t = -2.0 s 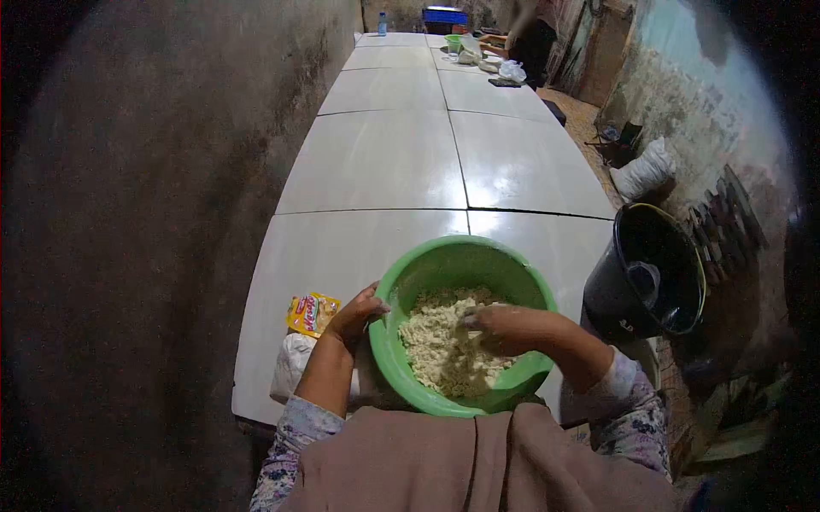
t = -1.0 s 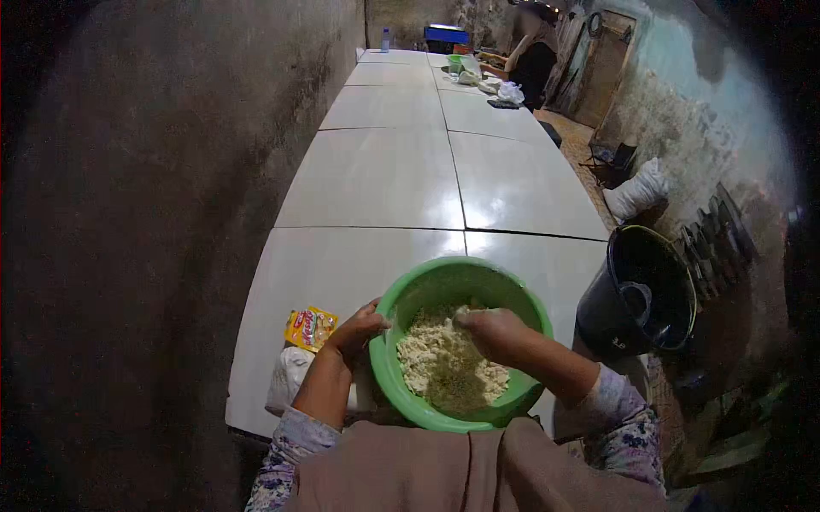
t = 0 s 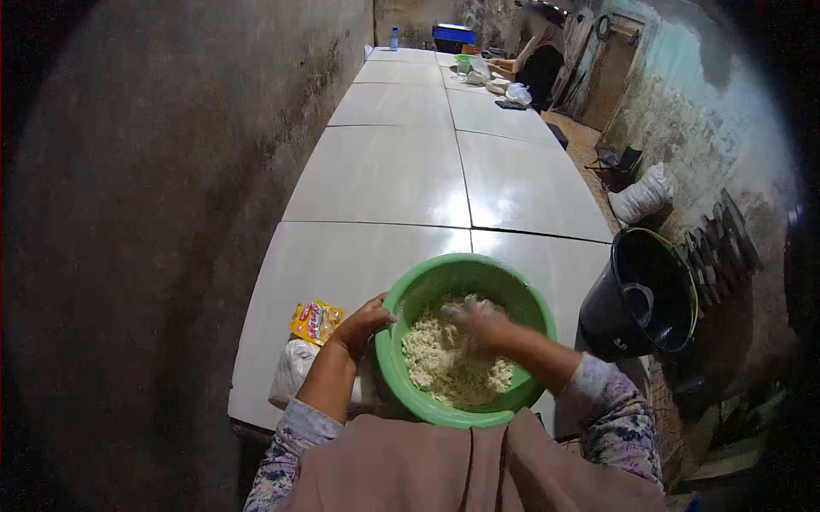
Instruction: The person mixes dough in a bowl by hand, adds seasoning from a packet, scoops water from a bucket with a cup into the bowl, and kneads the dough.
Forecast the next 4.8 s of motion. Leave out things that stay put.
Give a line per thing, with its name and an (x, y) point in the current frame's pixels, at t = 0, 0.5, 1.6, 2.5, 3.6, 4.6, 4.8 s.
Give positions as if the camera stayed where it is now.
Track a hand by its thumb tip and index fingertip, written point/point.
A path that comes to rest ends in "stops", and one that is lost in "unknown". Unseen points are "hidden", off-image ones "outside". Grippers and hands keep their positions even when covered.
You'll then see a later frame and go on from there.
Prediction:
right hand: (459, 344)/(451, 308) (466, 323)/(462, 307) (479, 315)/(468, 299) (473, 328)/(477, 313) (466, 357)/(446, 347) (462, 330)/(465, 325) (462, 332)/(465, 318)

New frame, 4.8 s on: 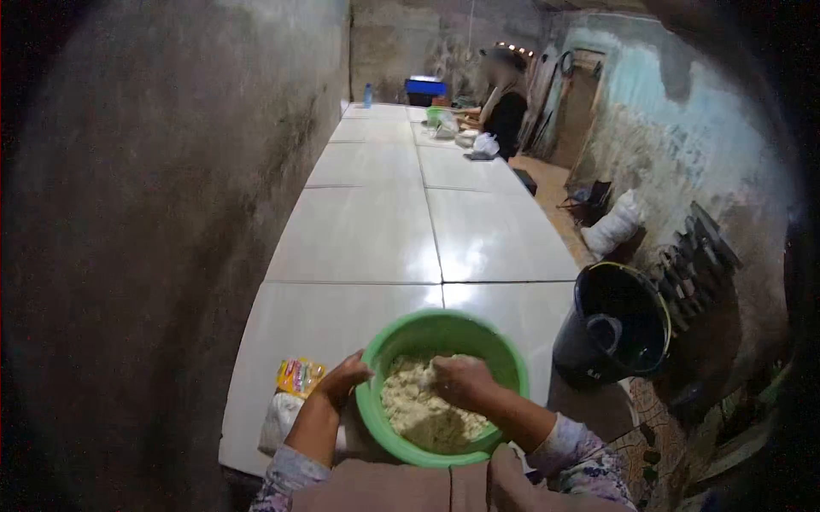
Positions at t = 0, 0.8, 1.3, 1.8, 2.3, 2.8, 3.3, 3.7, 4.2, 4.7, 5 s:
right hand: (436, 380)/(439, 366) (437, 393)/(436, 384) (440, 391)/(426, 375) (443, 390)/(436, 366) (437, 394)/(433, 386) (468, 415)/(450, 396) (463, 406)/(448, 396) (454, 406)/(460, 397) (469, 409)/(444, 390) (451, 406)/(461, 399) (452, 400)/(457, 393)

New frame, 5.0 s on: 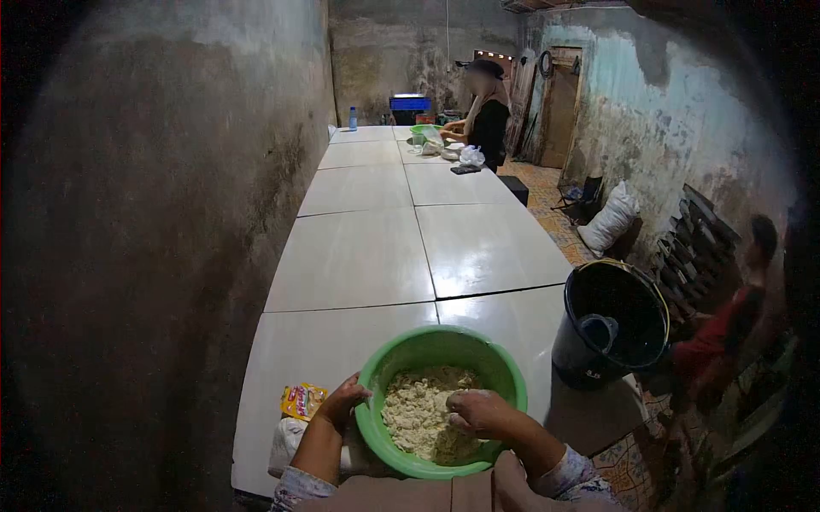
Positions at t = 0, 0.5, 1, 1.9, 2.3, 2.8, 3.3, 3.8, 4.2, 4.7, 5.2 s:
right hand: (448, 414)/(454, 407) (459, 410)/(447, 401) (459, 409)/(447, 399) (460, 434)/(440, 420) (451, 376)/(452, 360) (447, 378)/(442, 369) (448, 390)/(442, 382) (426, 401)/(413, 393) (435, 371)/(439, 366) (446, 404)/(435, 380) (430, 396)/(414, 372)

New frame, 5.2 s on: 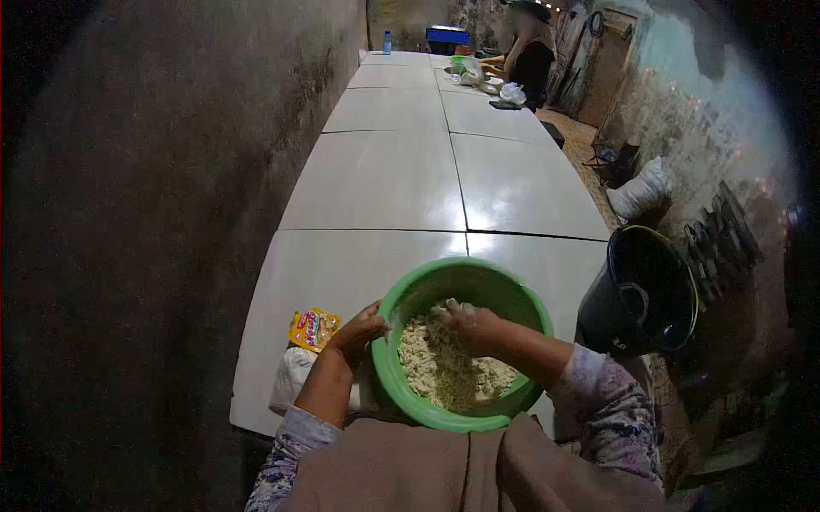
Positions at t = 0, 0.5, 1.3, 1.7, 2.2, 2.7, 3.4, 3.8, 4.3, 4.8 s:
right hand: (453, 337)/(439, 308) (471, 323)/(456, 308) (472, 306)/(469, 299) (479, 315)/(483, 306) (472, 313)/(460, 299) (466, 324)/(454, 298) (462, 300)/(459, 289) (476, 326)/(454, 306) (465, 332)/(458, 315) (499, 359)/(482, 335)

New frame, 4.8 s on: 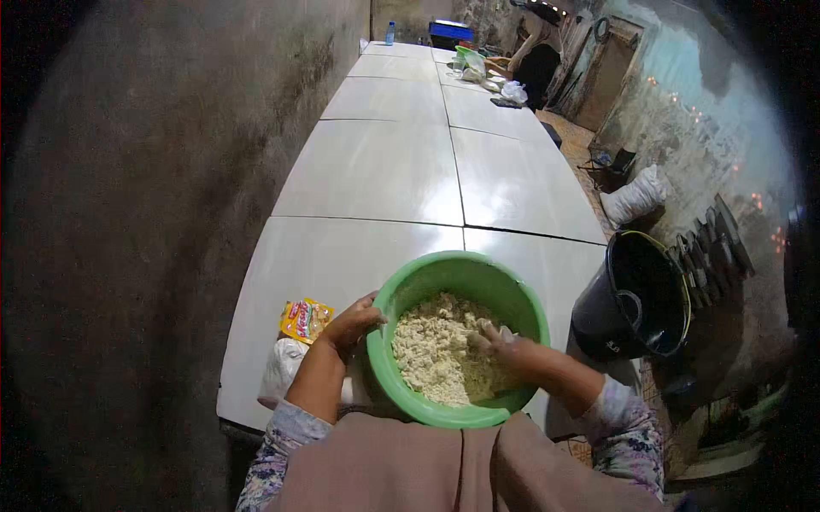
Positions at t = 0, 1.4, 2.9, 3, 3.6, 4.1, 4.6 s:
left hand: (384, 315)/(395, 291) (386, 318)/(398, 290) (455, 331)/(461, 305) (454, 325)/(458, 297) (435, 338)/(428, 327) (479, 261)/(472, 236) (460, 253)/(460, 243)
right hand: (495, 356)/(478, 332) (487, 346)/(483, 320) (470, 364)/(465, 364) (472, 361)/(474, 364) (454, 341)/(441, 326) (450, 353)/(432, 335) (471, 333)/(462, 305)

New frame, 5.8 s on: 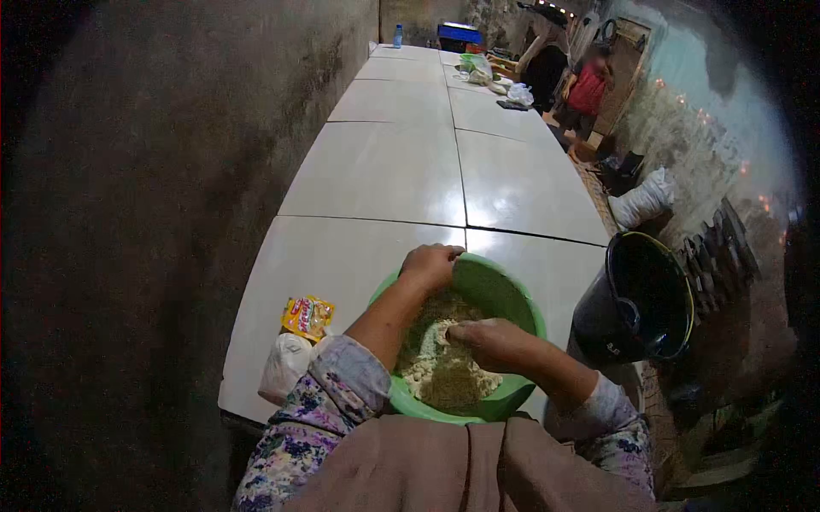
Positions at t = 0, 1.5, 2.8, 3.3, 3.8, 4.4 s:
right hand: (462, 351)/(454, 338) (454, 384)/(430, 367) (482, 356)/(471, 342) (470, 356)/(462, 348) (477, 335)/(473, 323) (473, 357)/(461, 334)

